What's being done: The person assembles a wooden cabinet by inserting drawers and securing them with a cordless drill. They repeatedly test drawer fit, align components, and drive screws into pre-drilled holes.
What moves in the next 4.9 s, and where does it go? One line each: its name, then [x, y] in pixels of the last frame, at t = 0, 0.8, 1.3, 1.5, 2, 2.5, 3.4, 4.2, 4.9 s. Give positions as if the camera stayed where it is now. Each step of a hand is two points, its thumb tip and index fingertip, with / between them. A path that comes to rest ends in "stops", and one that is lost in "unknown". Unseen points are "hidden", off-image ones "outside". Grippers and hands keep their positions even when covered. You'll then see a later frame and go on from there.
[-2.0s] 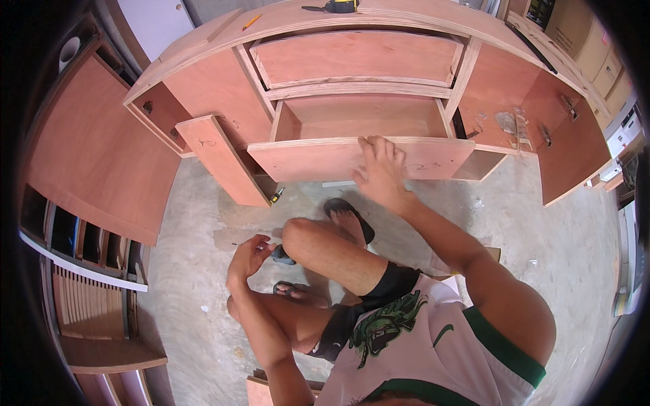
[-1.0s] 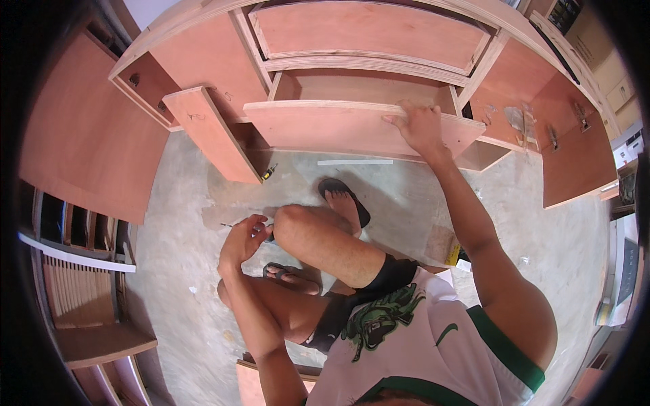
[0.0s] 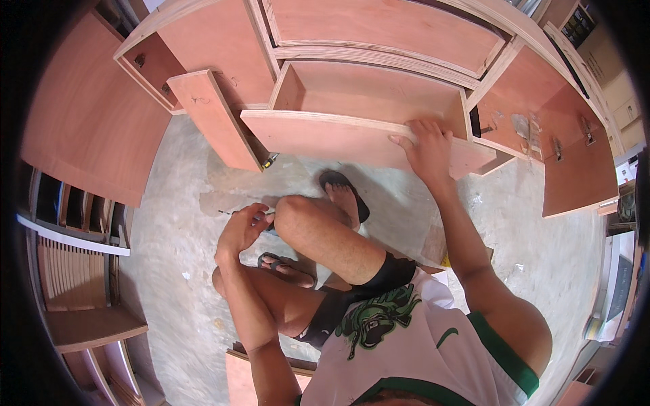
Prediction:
plywood drawer marked 23: [368, 123] [364, 126] [369, 127] [371, 118] [373, 90] [373, 90] [363, 97] [368, 116] [368, 117]
right hand: [395, 138]/[409, 125] [396, 152]/[410, 137] [354, 166]/[357, 167] [357, 143]/[360, 143] [349, 172]/[352, 167] [369, 114]/[376, 92] [382, 99]/[392, 73] [397, 127]/[406, 109] [393, 127]/[406, 118]

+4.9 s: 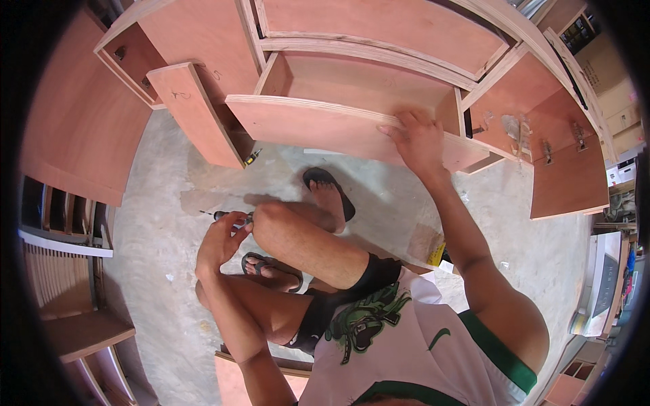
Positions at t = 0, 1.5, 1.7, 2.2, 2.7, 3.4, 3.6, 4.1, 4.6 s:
plywood drawer marked 23: [357, 116] [350, 125] [352, 127] [363, 121] [371, 122] [417, 134] [400, 133] [387, 124] [395, 138]
left hand: [249, 227]/[244, 218] [251, 208]/[244, 197] [253, 175]/[242, 160] [299, 129]/[282, 115] [298, 137]/[277, 128] [320, 147]/[306, 128] [374, 163]/[352, 139] [365, 131]/[341, 115] [369, 160]/[345, 142]
right hand: [385, 127]/[398, 117] [384, 150]/[398, 138] [380, 154]/[392, 138] [451, 158]/[458, 151] [448, 170]/[458, 163] [477, 170]/[482, 167] [452, 204]/[453, 204] [422, 257]/[419, 264] [423, 257]/[419, 266]

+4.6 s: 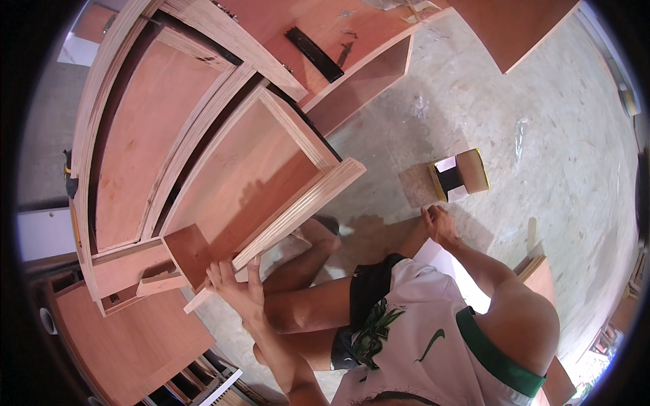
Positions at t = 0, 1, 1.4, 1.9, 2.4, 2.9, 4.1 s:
left hand: [256, 255]/[234, 256] [257, 252]/[237, 256] [256, 253]/[237, 256] [245, 237]/[225, 240] [258, 256]/[235, 253] [263, 280]/[245, 274] [294, 253]/[280, 246]

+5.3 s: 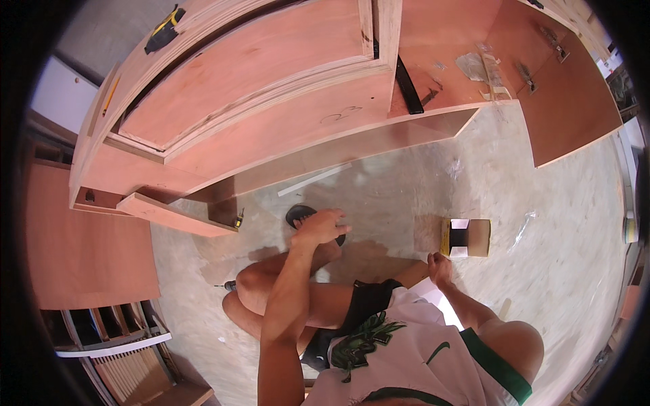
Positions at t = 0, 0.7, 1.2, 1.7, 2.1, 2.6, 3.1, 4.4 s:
left hand: [349, 229]/[341, 216] [286, 145]/[274, 129] [282, 140]/[266, 117] [284, 131]/[267, 100] [281, 132]/[264, 103] [284, 136]/[266, 104] [355, 132]/[350, 113] [365, 121]/[364, 118]

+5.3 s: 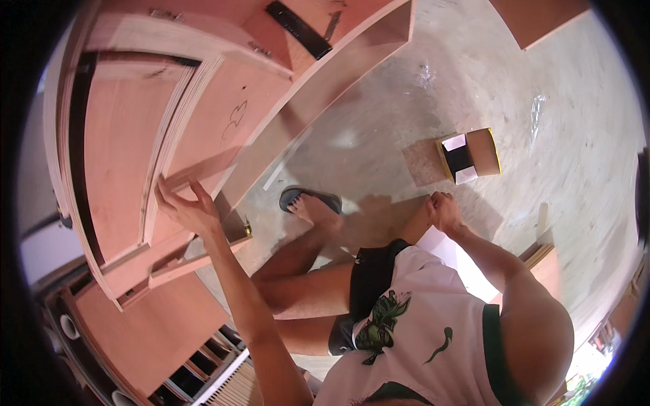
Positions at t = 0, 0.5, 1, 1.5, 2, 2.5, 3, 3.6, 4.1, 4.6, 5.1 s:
gray cordless drill: [259, 304] [259, 304] [259, 304] [259, 304] [259, 304] [259, 304] [250, 303] [252, 300] [236, 315] [227, 330] [220, 325]
black screw: hidden hidden hidden hidden hidden [304, 238] [304, 238] hidden hidden [241, 187] [234, 185]
left hand: [191, 178]/[161, 175] [194, 186]/[165, 177] [190, 172]/[166, 163] [188, 161]/[169, 158] [211, 235]/[195, 231] [308, 269]/[307, 274] [291, 262]/[294, 266] [291, 262]/[292, 266] [275, 251]/[265, 253] [287, 235]/[258, 235] [287, 232]/[256, 232]
right hand: [429, 201]/[432, 202] [435, 191]/[440, 193] [356, 168]/[359, 162] [198, 150]/[177, 140] [195, 142]/[177, 131] [299, 167]/[299, 159] [306, 227]/[302, 222] [302, 220]/[299, 213] [259, 179]/[259, 178] [237, 165]/[239, 170] [230, 162]/[233, 167]

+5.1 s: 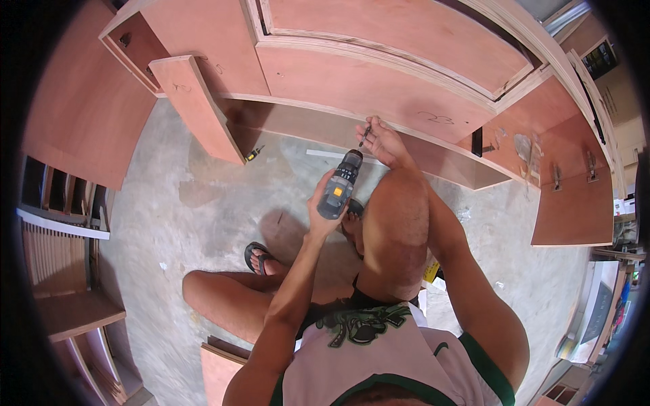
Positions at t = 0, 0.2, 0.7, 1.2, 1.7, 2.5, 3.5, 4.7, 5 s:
gray cordless drill: [339, 188] [343, 186] [349, 174] [347, 173] [347, 168] [349, 154] [337, 156] [363, 150] [360, 150]
black screw: [368, 129] [369, 127] [372, 110] [371, 110] [372, 110] [374, 109] [356, 116] [373, 105] [373, 105]
left hand: [349, 197]/[332, 169] [351, 197]/[336, 168] [357, 191]/[341, 162] [362, 192]/[344, 163] [364, 188]/[345, 161] [369, 182]/[350, 155] [349, 183]/[329, 159] [362, 177]/[337, 170] [362, 177]/[338, 171]
right hand: [375, 117]/[367, 120] [373, 117]/[366, 121] [375, 112]/[364, 117] [373, 112]/[367, 117] [375, 109]/[367, 115] [390, 113]/[367, 114] [374, 105]/[358, 108] [362, 124]/[354, 122] [363, 124]/[356, 121]

